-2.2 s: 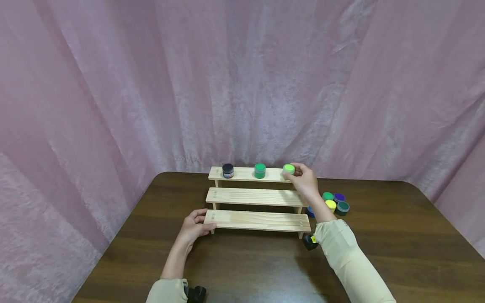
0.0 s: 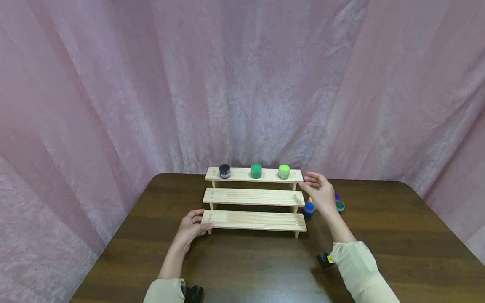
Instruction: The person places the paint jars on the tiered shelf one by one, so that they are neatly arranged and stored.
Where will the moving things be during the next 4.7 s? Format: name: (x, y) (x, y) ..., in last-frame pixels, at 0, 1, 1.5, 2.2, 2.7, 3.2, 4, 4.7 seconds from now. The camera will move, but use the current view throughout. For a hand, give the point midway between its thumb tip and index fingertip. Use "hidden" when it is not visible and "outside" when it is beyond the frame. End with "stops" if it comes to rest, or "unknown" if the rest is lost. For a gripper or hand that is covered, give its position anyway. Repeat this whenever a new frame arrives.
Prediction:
right hand: (301, 177) (318, 188) (326, 189) (336, 191) (340, 193) (339, 197) (335, 203) (335, 203)

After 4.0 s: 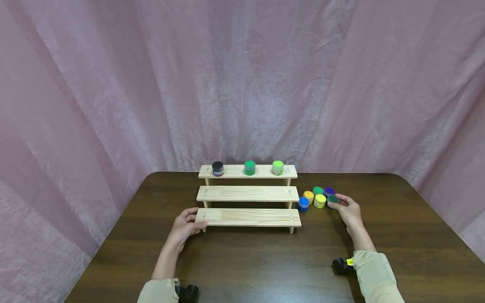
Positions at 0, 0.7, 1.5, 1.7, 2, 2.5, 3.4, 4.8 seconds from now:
dark green paint jar: (333, 201) (333, 201) (334, 199) (334, 197) (334, 196) (329, 193) (322, 190) (286, 184)
right hand: (329, 198) (329, 198) (331, 195) (330, 193) (330, 192) (325, 189) (319, 185) (284, 180)

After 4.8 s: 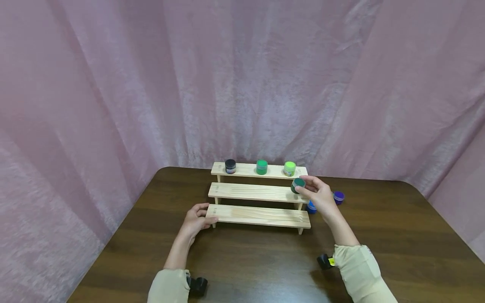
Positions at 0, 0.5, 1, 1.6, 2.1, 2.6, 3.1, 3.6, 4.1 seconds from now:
dark green paint jar: (298, 185) (275, 186) (261, 184) (241, 186) (230, 186) stops
right hand: (295, 181) (272, 183) (257, 181) (238, 184) (227, 183) (225, 184) (225, 184) (227, 183) (238, 183)

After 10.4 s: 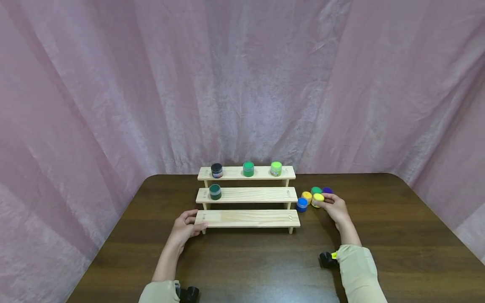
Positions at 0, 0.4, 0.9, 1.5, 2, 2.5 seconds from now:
lemon yellow paint jar: (318, 200) (319, 199) (319, 195) (318, 192) (316, 186) (311, 184)
right hand: (314, 197) (315, 196) (316, 192) (315, 189) (315, 183) (308, 180)

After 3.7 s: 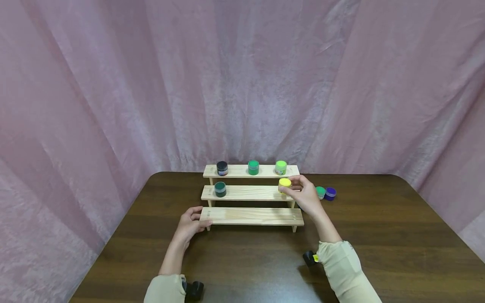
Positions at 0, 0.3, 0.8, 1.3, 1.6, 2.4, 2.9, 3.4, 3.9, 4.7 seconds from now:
lemon yellow paint jar: (284, 185) (277, 184) (265, 185) (257, 188) (254, 188) stops
right hand: (281, 183) (274, 183) (262, 184) (255, 187) (251, 187) (251, 186) (255, 186) (262, 183) (281, 179) (308, 181)

